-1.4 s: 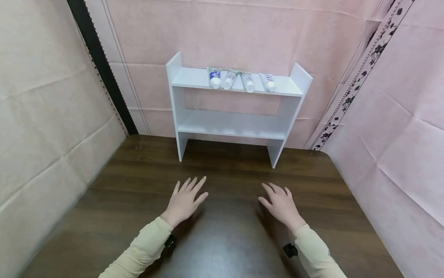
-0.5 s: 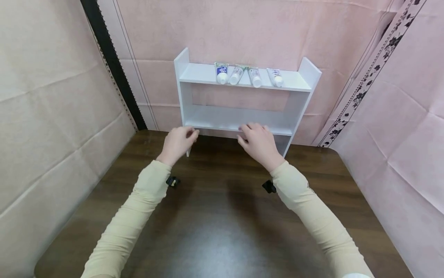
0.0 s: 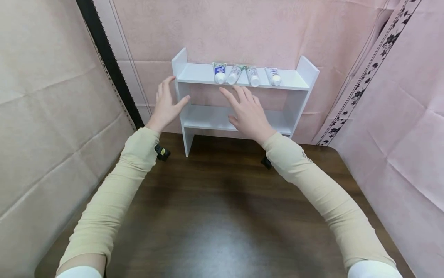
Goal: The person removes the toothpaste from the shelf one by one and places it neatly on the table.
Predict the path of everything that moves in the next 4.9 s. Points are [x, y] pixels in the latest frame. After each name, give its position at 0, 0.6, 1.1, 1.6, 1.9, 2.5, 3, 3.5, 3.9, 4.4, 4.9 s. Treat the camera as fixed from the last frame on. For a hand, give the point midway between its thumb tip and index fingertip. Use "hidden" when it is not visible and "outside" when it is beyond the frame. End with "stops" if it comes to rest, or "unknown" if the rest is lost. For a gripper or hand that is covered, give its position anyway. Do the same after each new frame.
blue and green Crest toothpaste tube: [219, 73] [219, 73] [219, 73] [214, 75] [212, 77] [208, 113] [213, 171] [211, 182] stops
left hand: [181, 86] [177, 68] [180, 65] stops
right hand: [224, 101] [220, 85] [215, 84] [214, 83] [213, 87] [212, 120] [214, 172] [209, 192] [210, 191] [220, 114] [232, 80]

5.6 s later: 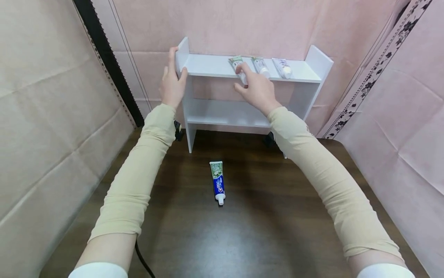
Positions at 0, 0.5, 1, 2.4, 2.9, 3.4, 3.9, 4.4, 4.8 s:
white and green toothpaste tube: [239, 69] [241, 70] [243, 79] [249, 172] [247, 182] stops
right hand: [235, 77] [238, 75] [242, 89] [247, 184] [245, 188] [250, 152] [268, 74] [266, 78] [264, 76]

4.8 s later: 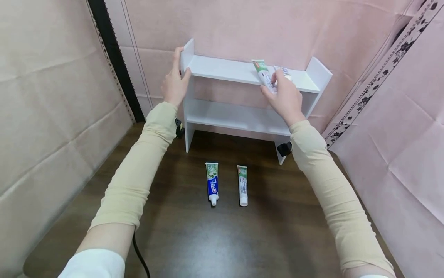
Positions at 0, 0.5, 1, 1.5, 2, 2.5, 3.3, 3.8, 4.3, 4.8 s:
white and green toothpaste tube: [265, 76] [264, 79] [267, 90] [267, 109] [265, 150] [270, 174] [265, 184] stops
right hand: [265, 83] [263, 86] [266, 97] [267, 115] [265, 152] [270, 175] [263, 185] [270, 162] [291, 80] [289, 84]

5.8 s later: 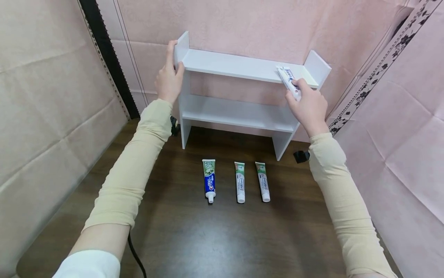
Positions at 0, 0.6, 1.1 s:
white and lilac toothpaste tube: [289, 82] [293, 90] [296, 109]
right hand: [290, 86] [294, 96] [296, 116]

